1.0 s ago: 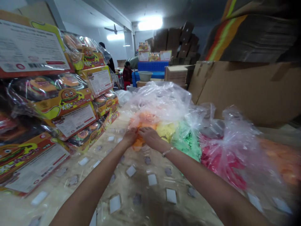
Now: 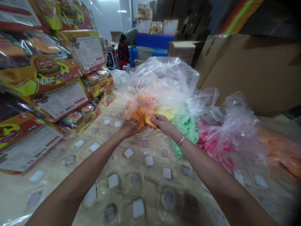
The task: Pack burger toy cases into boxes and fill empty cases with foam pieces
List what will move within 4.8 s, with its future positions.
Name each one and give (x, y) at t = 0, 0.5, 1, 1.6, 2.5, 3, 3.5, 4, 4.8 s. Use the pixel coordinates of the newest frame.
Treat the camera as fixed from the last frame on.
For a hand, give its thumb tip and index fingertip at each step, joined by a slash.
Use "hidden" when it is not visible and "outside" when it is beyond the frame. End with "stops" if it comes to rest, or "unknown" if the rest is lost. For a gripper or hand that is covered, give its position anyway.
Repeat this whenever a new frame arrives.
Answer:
orange foam disc: (150, 121) (146, 161) (152, 160) (152, 160) (172, 171) (171, 166) (175, 171) stops
orange foam disc: hidden hidden (126, 126) (133, 123) (122, 168) (134, 152) (131, 158) stops
left hand: (137, 128)/(139, 126) (141, 131)/(140, 131) (129, 123)/(124, 123) (133, 122)/(131, 118) (126, 167)/(126, 158) (132, 156)/(136, 148) (138, 143)/(135, 137) (136, 140)/(131, 141) outside
right hand: (150, 121)/(149, 123) (150, 160)/(147, 158) (144, 140)/(143, 137) (132, 133)/(132, 131) (174, 171)/(172, 169) (171, 168)/(167, 162) (155, 172)/(155, 166) (146, 142)/(141, 137) unknown

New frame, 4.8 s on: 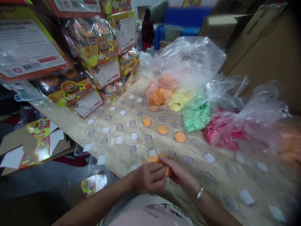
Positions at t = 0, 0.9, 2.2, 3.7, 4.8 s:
orange foam disc: hidden (158, 154) (152, 150) stops
orange foam disc: hidden (177, 162) (167, 176) (159, 162) (150, 170)
left hand: (163, 178)/(165, 180) (160, 158)/(162, 151) (184, 177)/(180, 174) (164, 168)/(159, 161) (140, 174)/(141, 169)

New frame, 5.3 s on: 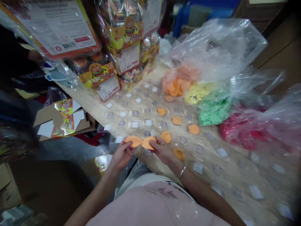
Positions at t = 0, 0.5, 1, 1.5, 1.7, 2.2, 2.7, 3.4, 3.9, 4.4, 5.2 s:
orange foam disc: (149, 143) (147, 153) (149, 151) stops
orange foam disc: (133, 141) (122, 137) (131, 136) stops
orange foam disc: (169, 99) (169, 99) (169, 99) (163, 101) (160, 102) (155, 117) stops
orange foam disc: hidden hidden hidden hidden hidden hidden hidden (128, 109) (146, 120) (145, 120) (143, 120)
orange foam disc: hidden hidden hidden hidden hidden hidden hidden hidden (174, 92) (150, 116) (136, 100)
left hand: (132, 142)/(129, 139) (120, 138)/(121, 135) (129, 136)/(129, 132) (132, 136)/(134, 135) (131, 135)/(131, 136) (132, 137)/(135, 133) (138, 131)/(138, 127) (131, 106)/(130, 106) (145, 117)/(147, 118) (151, 110)/(149, 109) (152, 97)/(151, 92)
right hand: (148, 142)/(148, 142) (151, 153)/(147, 153) (160, 123)/(158, 124) (170, 95)/(171, 95) (162, 102)/(161, 99) (167, 93)/(167, 93) (174, 91)/(175, 95) (169, 93)/(169, 91) (175, 87)/(176, 92) (158, 102)/(157, 104) (164, 93)/(161, 93)

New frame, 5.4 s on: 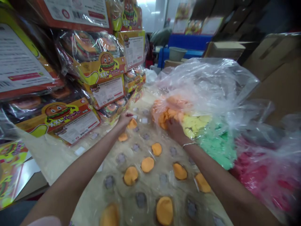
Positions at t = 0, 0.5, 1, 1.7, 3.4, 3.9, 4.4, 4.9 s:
orange foam disc: (132, 124) (133, 120) (133, 116) stops
orange foam disc: hidden hidden (167, 124) (142, 114) (144, 119) stops
orange foam disc: hidden hidden hidden hidden (98, 144) (102, 162) (98, 165) (98, 165)
orange foam disc: hidden hidden hidden hidden (174, 154) (157, 162) (112, 130) (112, 130)
left hand: (136, 117)/(135, 116) (143, 110)/(144, 106) (166, 117)/(168, 118) (144, 113)/(143, 113) (95, 144)/(96, 140) (113, 165)/(114, 156) (112, 128)/(112, 126) (127, 126)/(127, 124)
right hand: (167, 127)/(165, 123) (177, 119)/(179, 116) (187, 118)/(187, 118) (168, 126)/(166, 123) (171, 153)/(171, 153) (150, 166)/(148, 162) (175, 136)/(174, 137) (167, 122)/(166, 119)

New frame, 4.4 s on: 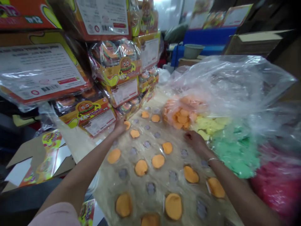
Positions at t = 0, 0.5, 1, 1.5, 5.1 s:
left hand: (127, 124)/(126, 122) (139, 123)/(139, 121) (182, 123)/(182, 118) (180, 120)/(182, 119) unknown
right hand: (186, 135)/(185, 136) (178, 121)/(177, 118) (191, 121)/(188, 116) (196, 117)/(196, 117) (182, 130)/(183, 131)

